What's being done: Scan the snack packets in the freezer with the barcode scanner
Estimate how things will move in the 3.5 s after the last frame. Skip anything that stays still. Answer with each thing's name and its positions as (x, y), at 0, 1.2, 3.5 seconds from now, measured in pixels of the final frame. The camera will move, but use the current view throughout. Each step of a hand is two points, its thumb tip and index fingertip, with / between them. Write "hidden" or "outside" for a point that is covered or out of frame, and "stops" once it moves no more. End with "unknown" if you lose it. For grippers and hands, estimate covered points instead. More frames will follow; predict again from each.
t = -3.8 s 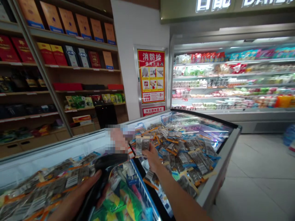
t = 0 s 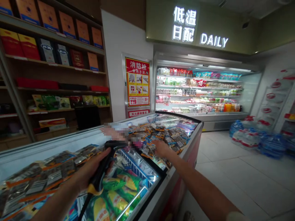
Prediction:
black and yellow barcode scanner: hidden (103, 142) (89, 149)
clear snack packet with pale edges: hidden (136, 136) (128, 146)
right hand: (155, 153)/(150, 144) (134, 137)/(137, 134) (130, 143)/(128, 139)

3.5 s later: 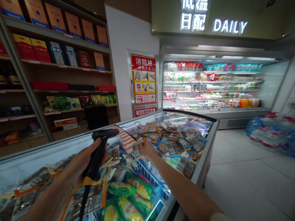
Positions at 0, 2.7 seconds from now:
black and yellow barcode scanner: (97, 155) (116, 166)
left hand: (103, 140)/(108, 146) (124, 149)/(126, 160)
right hand: (140, 146)/(138, 140) (153, 142)/(151, 138)

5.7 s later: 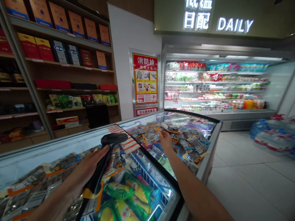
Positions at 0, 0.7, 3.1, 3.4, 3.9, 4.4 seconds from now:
black and yellow barcode scanner: (102, 163) (115, 158) hidden (61, 166) (77, 161) (108, 159)
clear snack packet with orange edges: (153, 136) (157, 129) (116, 147) (114, 152) (99, 155) hidden
left hand: (112, 145)/(112, 160) (122, 142)/(124, 151) unknown
right hand: (159, 136)/(159, 133) (154, 134)/(154, 137) (118, 156)/(118, 154) (116, 158)/(119, 148) (103, 157)/(104, 148) (149, 144)/(149, 147)

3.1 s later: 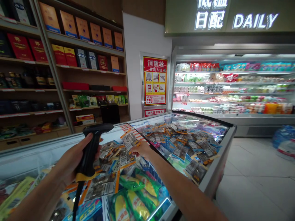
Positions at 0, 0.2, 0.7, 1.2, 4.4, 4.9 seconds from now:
black and yellow barcode scanner: hidden (92, 152) (103, 150) (126, 151) (137, 148) (123, 147)
clear snack packet with orange edges: (130, 142) (127, 147) (115, 148) hidden hidden hidden
clear snack packet with orange edges: hidden hidden hidden hidden (150, 140) (136, 144)
right hand: (131, 150)/(132, 149) (129, 152)/(132, 143) (119, 150)/(119, 142) (158, 143)/(158, 145) (151, 139)/(150, 135) unknown

